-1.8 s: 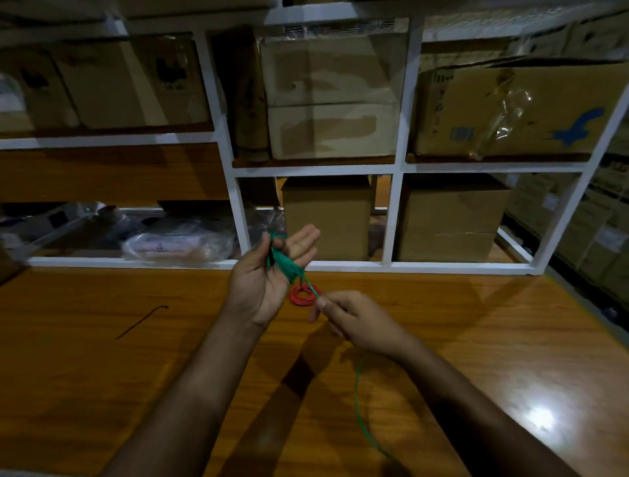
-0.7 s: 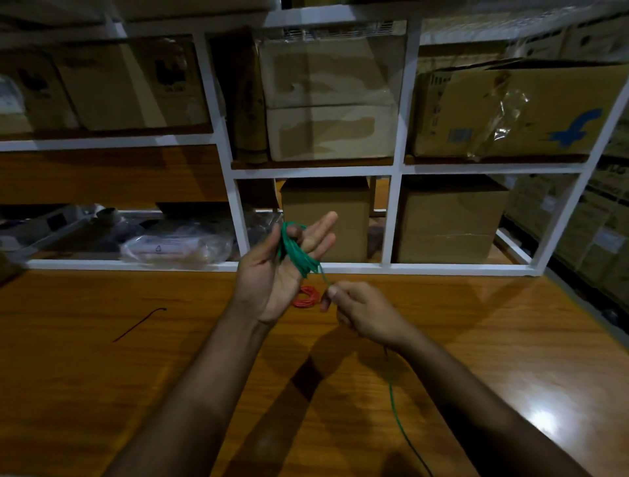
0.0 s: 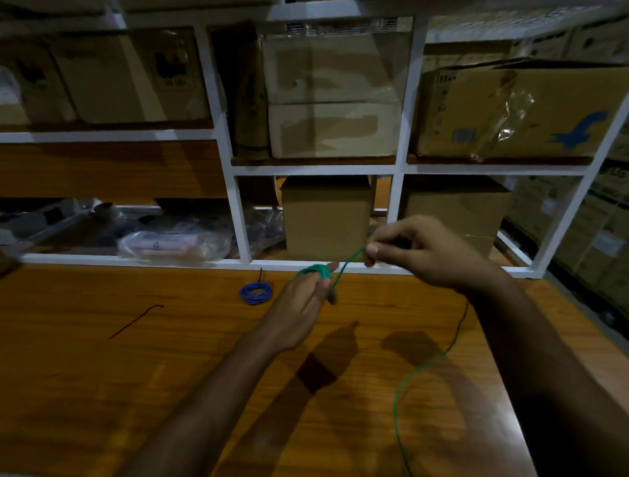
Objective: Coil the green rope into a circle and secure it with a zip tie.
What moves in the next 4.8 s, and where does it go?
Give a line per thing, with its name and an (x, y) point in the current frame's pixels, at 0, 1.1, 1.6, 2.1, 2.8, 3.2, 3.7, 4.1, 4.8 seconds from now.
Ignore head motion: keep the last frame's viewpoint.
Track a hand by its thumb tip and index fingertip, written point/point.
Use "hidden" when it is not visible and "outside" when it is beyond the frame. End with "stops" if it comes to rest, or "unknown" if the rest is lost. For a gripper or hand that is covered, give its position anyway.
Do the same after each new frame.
green rope with yellow tip: (317, 270) (296, 254) (334, 275) (266, 245) (315, 284) (263, 248) (305, 280) (308, 268) (315, 285)
left hand: (331, 275)/(337, 301) (313, 256)/(326, 272) (315, 242)/(364, 291) (251, 221)/(287, 238) (291, 243)/(335, 302) (224, 221)/(277, 240) (320, 274)/(336, 305) (277, 234)/(294, 270) (331, 277)/(344, 311)
right hand: (366, 246)/(365, 262) (347, 254)/(352, 277) (349, 242)/(344, 263) (328, 300)/(329, 322) (358, 247)/(350, 265) (308, 315)/(307, 340) (346, 257)/(347, 258) (346, 254)/(345, 269) (335, 297)/(337, 300)

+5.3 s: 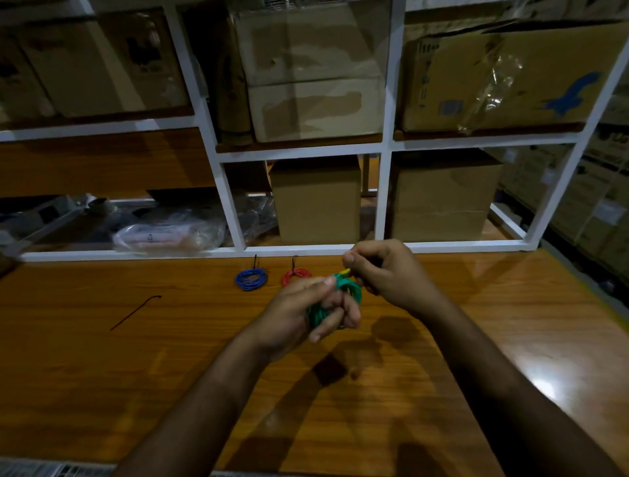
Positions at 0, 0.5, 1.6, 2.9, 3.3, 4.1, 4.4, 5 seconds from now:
green rope with yellow tip: (332, 298) (346, 295) (231, 311) (200, 279) (168, 284) (114, 300) (106, 307) (90, 300)
black zip tie: (136, 310) (136, 310) (136, 310) (136, 310) (136, 310) (136, 310) (136, 310) (138, 288)
left hand: (336, 276)/(345, 309) (327, 261)/(334, 290) (219, 301)/(238, 312) (183, 260)/(190, 262) (151, 264)/(159, 268) (108, 281)/(107, 289) (98, 290)/(97, 294) (86, 281)/(80, 287)
right hand: (343, 254)/(344, 270) (367, 273)/(357, 269) (253, 296)/(252, 298) (214, 270)/(211, 266) (176, 280)/(178, 267) (123, 286)/(125, 291) (155, 291)/(158, 287) (163, 274)/(156, 279)

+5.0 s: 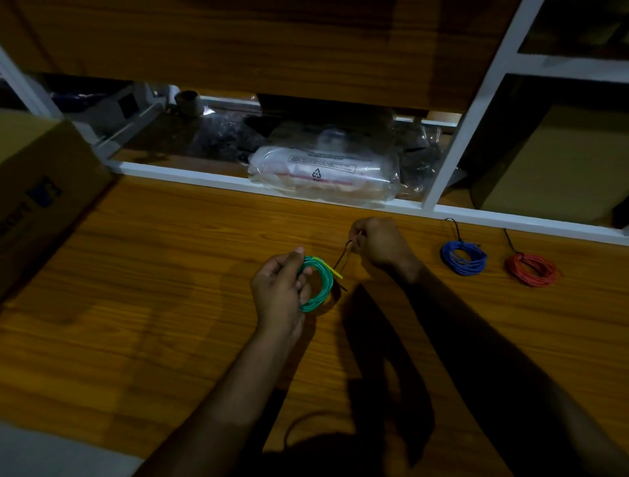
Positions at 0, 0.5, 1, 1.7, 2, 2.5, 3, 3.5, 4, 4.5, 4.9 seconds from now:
green rope with yellow tip: (316, 284) (351, 297) (406, 308) (420, 289) (425, 291) (436, 296) (433, 298) stops
black zip tie: (340, 259) (354, 270) (406, 309) (443, 264) (448, 265) (467, 258) (467, 257) (471, 264) (438, 276) (450, 274) (450, 273)
left hand: (301, 252)/(300, 262) (339, 259)/(340, 273) (388, 267)/(391, 286) (403, 260)/(407, 275) (408, 262)/(413, 278) (416, 263)/(417, 276) (417, 265)/(428, 270) (417, 266)/(425, 265) (415, 262)/(418, 262) (424, 265)/(425, 262) (418, 264)/(422, 260)
right hand: (362, 240)/(354, 245) (360, 253)/(358, 264) (394, 263)/(405, 282) (459, 320)/(441, 306) (450, 313)/(447, 306) (458, 253)/(446, 266) (461, 255)/(445, 263) (478, 245)/(471, 246) (438, 264)/(438, 288) (438, 256)/(452, 278) (441, 260)/(452, 278)

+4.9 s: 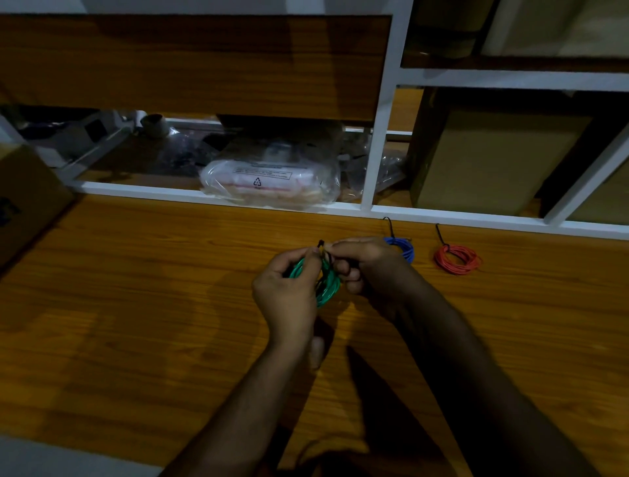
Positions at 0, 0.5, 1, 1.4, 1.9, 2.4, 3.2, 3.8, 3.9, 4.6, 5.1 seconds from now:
green rope with yellow tip: (321, 281) (317, 278) (307, 279) (303, 293) (273, 292) (260, 277) (258, 268) (262, 271) (261, 269) (265, 271) (271, 269)
black zip tie: (326, 256) (324, 252) (320, 255) (321, 272) (290, 259) (280, 237) (276, 225) (278, 228) (278, 226) (276, 230) (288, 233)
left hand: (311, 252)/(313, 248) (316, 254)/(316, 249) (310, 254)/(311, 247) (311, 264)/(313, 265) (280, 259)/(287, 263) (269, 245)/(268, 242) (250, 230)/(260, 245) (252, 234)/(262, 250) (248, 233)/(258, 250) (256, 233)/(259, 238) (257, 232)/(263, 235)
right hand: (324, 246)/(329, 260) (323, 246)/(318, 247) (321, 252)/(317, 248) (323, 259)/(317, 262) (296, 240)/(289, 249) (291, 213)/(279, 226) (283, 209)/(285, 212) (285, 203)/(282, 208) (286, 203)/(283, 211) (285, 209)/(287, 215) (296, 223)/(297, 216)

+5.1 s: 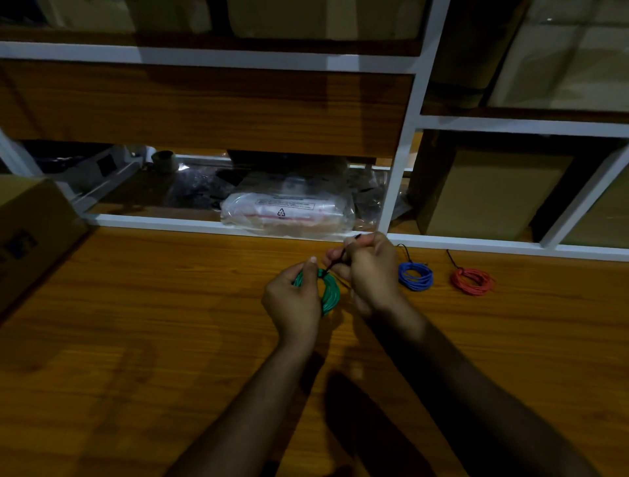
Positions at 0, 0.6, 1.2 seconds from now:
green rope with yellow tip: (320, 291) (335, 292) (437, 283)
black zip tie: (340, 256) (345, 249) (435, 241)
left hand: (308, 256)/(310, 259) (324, 256)/(332, 266) (440, 298)/(427, 262)
right hand: (347, 247)/(349, 240) (354, 234)/(350, 233) (464, 281)/(456, 274)

